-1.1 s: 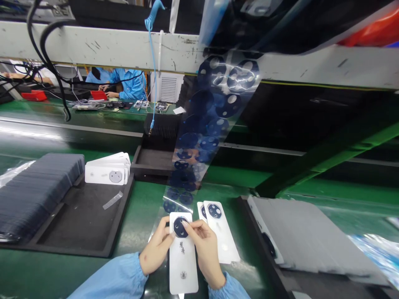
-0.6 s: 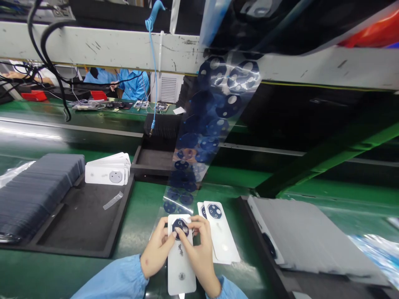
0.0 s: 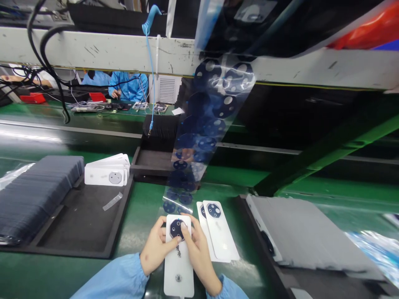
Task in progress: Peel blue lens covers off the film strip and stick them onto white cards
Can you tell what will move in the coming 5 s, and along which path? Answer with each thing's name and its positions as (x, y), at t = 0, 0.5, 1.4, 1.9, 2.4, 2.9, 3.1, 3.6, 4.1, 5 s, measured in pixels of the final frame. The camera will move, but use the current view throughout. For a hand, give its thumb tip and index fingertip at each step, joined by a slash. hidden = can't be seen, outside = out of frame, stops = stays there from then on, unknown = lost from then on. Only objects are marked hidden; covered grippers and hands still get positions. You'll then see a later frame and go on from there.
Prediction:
white phone-back card: (179, 256) (182, 260) (207, 239) (216, 235) (219, 238) (222, 235) stops
white phone-back card: (104, 176) (104, 176) (104, 176) (103, 178) (101, 169) (147, 213) (158, 210) (153, 231) (154, 232) (149, 229)
round blue lens cover: (178, 229) (182, 234) (207, 217) (213, 218) stops
left hand: (185, 236)/(174, 225) (185, 239)/(182, 225) (155, 224)/(157, 217) (113, 177)/(112, 168) (97, 169)/(96, 168) (151, 192)/(154, 194) (163, 190)/(165, 191) (167, 213)/(170, 213) (166, 221)/(172, 214) (162, 215)/(170, 211)
right hand: (182, 223)/(181, 215) (179, 224)/(181, 227) (206, 212)/(202, 210) (209, 212)/(217, 200) (206, 214)/(207, 204) (176, 220)/(178, 201) (174, 220)/(176, 199) (171, 223)/(173, 204) (182, 221)/(176, 218) (182, 221)/(174, 222)

